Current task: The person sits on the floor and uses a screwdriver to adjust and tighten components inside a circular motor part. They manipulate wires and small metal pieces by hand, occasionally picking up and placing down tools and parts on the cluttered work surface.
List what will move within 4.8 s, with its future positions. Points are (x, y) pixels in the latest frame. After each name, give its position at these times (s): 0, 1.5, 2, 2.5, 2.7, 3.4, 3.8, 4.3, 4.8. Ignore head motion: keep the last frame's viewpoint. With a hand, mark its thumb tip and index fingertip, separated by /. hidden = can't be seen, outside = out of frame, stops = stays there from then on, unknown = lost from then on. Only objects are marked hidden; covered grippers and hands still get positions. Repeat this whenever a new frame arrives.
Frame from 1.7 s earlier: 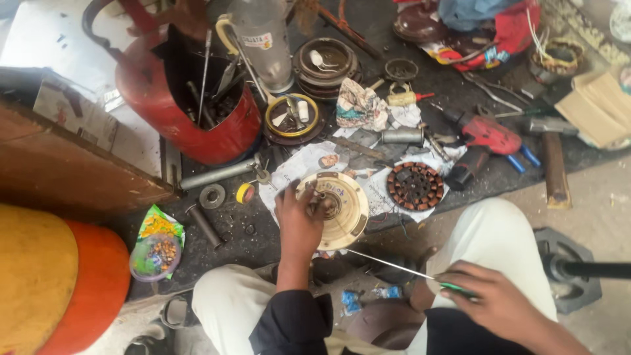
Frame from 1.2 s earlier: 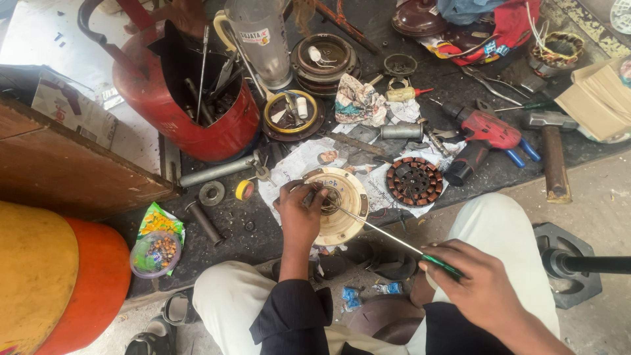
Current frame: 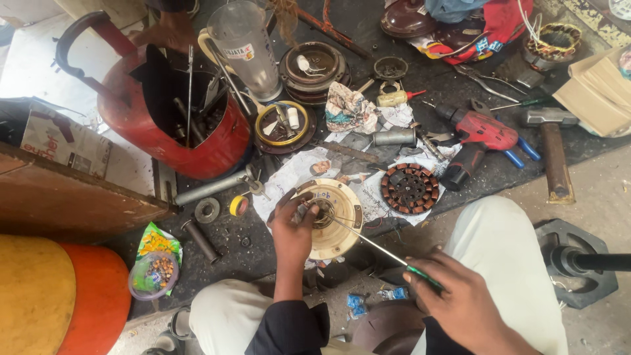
green-handled screwdriver: (388, 253) (387, 235) (377, 214) (384, 213) (375, 198) (379, 237) (378, 212) (351, 179) (357, 176)
right hand: (412, 279)/(412, 260) (405, 255)/(405, 235) (398, 222)/(396, 210) (425, 227)/(402, 214) (410, 210)/(405, 205) (397, 258)/(395, 244) (411, 228)/(397, 209) (379, 176)/(381, 173) (388, 174)/(387, 166)

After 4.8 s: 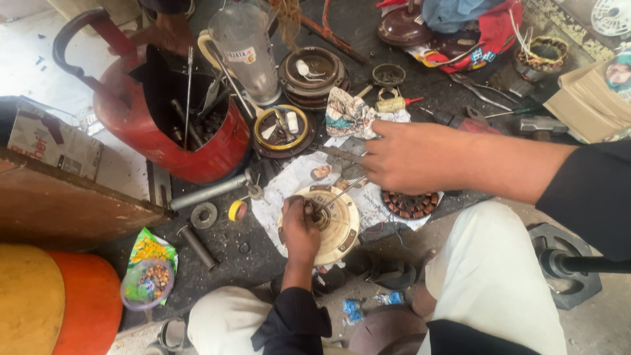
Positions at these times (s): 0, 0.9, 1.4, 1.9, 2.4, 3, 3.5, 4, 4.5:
green-handled screwdriver: (359, 180) (348, 187) (371, 188) (375, 208) (362, 197) (370, 203) (354, 183) (360, 181) (373, 243)
left hand: (303, 208)/(309, 204) (308, 211)/(313, 204) (315, 203)/(320, 202) (311, 202)/(316, 201) (309, 202)/(315, 201) (312, 204)/(317, 203) (313, 206)/(318, 202) (317, 206)/(321, 201) (317, 209)/(311, 196)
right hand: (389, 179)/(389, 171) (382, 185)/(382, 176) (412, 191)/(398, 181) (421, 225)/(405, 206) (387, 209)/(386, 203) (405, 216)/(397, 207) (383, 171)/(379, 168) (391, 176)/(384, 170) (403, 273)/(387, 243)

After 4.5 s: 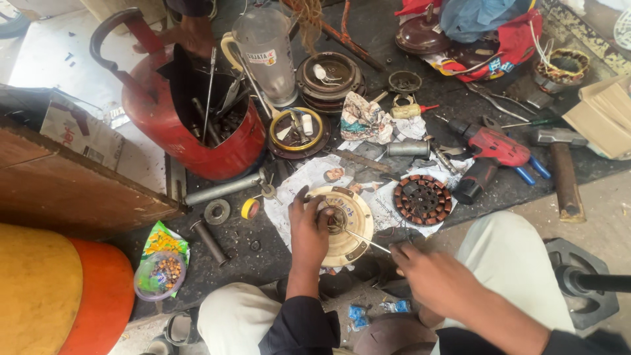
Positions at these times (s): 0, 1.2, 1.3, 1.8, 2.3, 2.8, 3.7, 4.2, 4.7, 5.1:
green-handled screwdriver: (383, 248) (368, 242) (368, 247) (386, 313) (430, 265) (394, 266) (369, 275) (364, 273) (388, 246) (390, 244)
left hand: (327, 212)/(323, 199) (319, 213)/(312, 198) (319, 214)/(313, 199) (320, 213)/(308, 209) (331, 219)/(332, 211) (324, 217)/(320, 205) stops
right hand: (412, 280)/(396, 249) (393, 258)/(369, 234) (401, 266)/(371, 240) (407, 323)/(404, 319) (454, 294)/(456, 277) (428, 305)/(427, 284) (388, 315)/(387, 284) (377, 316)/(375, 295) (412, 272)/(413, 252) (426, 267)/(417, 248)

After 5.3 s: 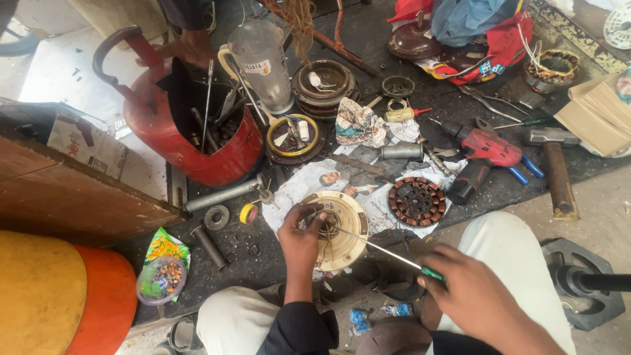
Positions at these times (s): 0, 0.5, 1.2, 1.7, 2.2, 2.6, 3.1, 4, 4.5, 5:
green-handled screwdriver: (391, 254) (377, 268) (360, 275) (372, 267) (368, 277) (364, 280) (361, 274) (385, 250) (388, 237) (389, 243)
left hand: (324, 216)/(318, 208) (317, 214)/(318, 207) (323, 212)/(320, 211) (295, 208)/(300, 206) (324, 220)/(318, 208) (323, 218)/(317, 209) (323, 219)/(317, 210) (319, 216)/(321, 207) (320, 218)/(322, 211) (321, 221)/(321, 210)
right hand: (418, 280)/(421, 265) (402, 306)/(399, 280) (385, 327)/(373, 294) (405, 312)/(383, 275) (394, 329)/(383, 297) (388, 332)/(376, 301) (393, 332)/(374, 295) (429, 284)/(401, 256) (414, 256)/(414, 238) (416, 265)/(410, 246)

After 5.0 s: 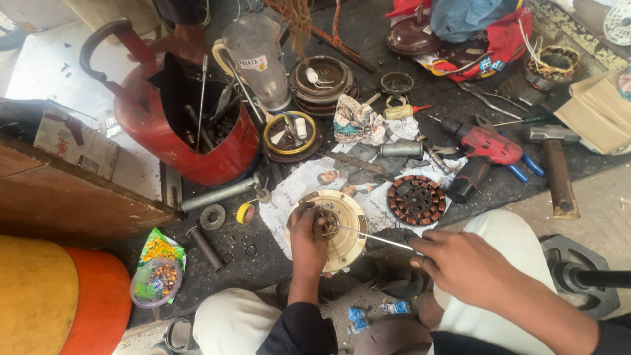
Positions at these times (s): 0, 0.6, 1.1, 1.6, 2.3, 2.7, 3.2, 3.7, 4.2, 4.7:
green-handled screwdriver: (388, 242) (381, 208) (391, 249) (398, 265) (388, 269) (389, 269) (381, 273) (389, 263) (393, 240) (392, 240)
right hand: (416, 264)/(409, 245) (422, 217)/(413, 212) (426, 278)/(422, 258) (427, 296)/(425, 274) (407, 299)/(409, 280) (409, 298)/(411, 279) (402, 308)/(400, 284) (410, 291)/(411, 271) (423, 263)/(417, 243) (417, 262)/(415, 244)

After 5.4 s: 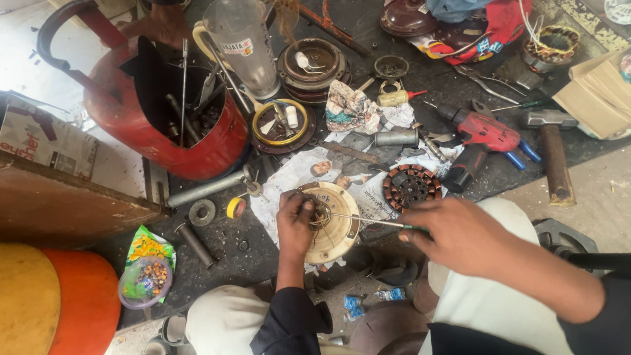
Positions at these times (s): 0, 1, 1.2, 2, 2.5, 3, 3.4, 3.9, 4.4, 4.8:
green-handled screwdriver: (381, 222) (377, 231) (377, 220) (378, 231) (375, 219) (371, 207) (387, 228) (389, 232) (385, 216) (367, 201)
left hand: (310, 202)/(313, 201) (307, 200)/(313, 203) (308, 201)/(313, 202) (315, 199)/(317, 201) (302, 191)/(312, 204) (306, 190)/(319, 208) (301, 190)/(317, 205) (304, 188)/(320, 205) (303, 187)/(319, 205) (310, 182)/(321, 205)
right hand: (404, 238)/(398, 220) (405, 251)/(395, 233) (417, 235)/(399, 220) (402, 248)/(398, 228) (430, 235)/(404, 219) (419, 206)/(388, 195) (441, 247)/(414, 225) (426, 254)/(413, 236) (428, 226)/(407, 210) (402, 208)/(381, 202)

